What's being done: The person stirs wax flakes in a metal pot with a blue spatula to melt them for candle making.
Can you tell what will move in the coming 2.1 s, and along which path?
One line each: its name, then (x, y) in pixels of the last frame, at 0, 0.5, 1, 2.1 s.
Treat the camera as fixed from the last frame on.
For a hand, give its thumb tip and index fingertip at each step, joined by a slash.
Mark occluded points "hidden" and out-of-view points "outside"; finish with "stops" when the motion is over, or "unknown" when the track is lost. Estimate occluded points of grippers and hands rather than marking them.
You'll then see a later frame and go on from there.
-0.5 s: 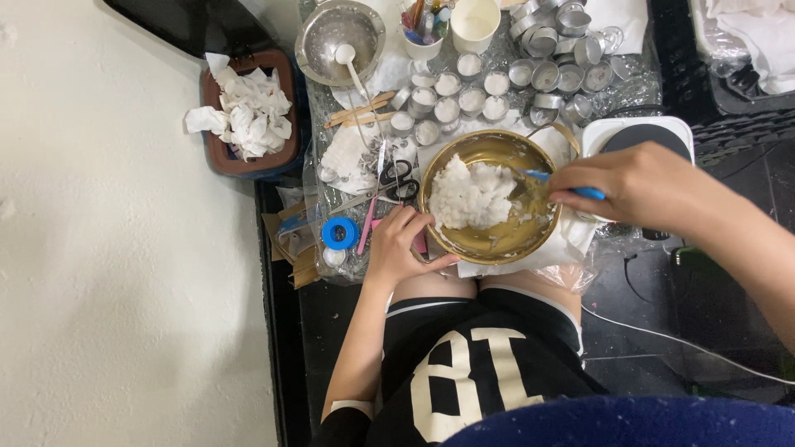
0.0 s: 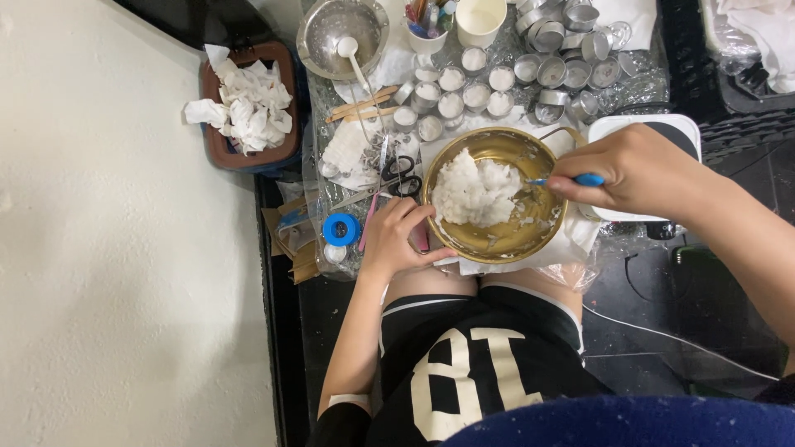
blue spatula: (562, 181) (556, 178) (571, 191) (542, 240)
left hand: (457, 253)/(429, 217) (459, 255)/(430, 222) (462, 253)/(432, 222) (474, 257)/(439, 224)
right hand: (544, 194)/(560, 186) (538, 177)/(546, 175) (568, 166)/(573, 191) (573, 216)/(558, 242)

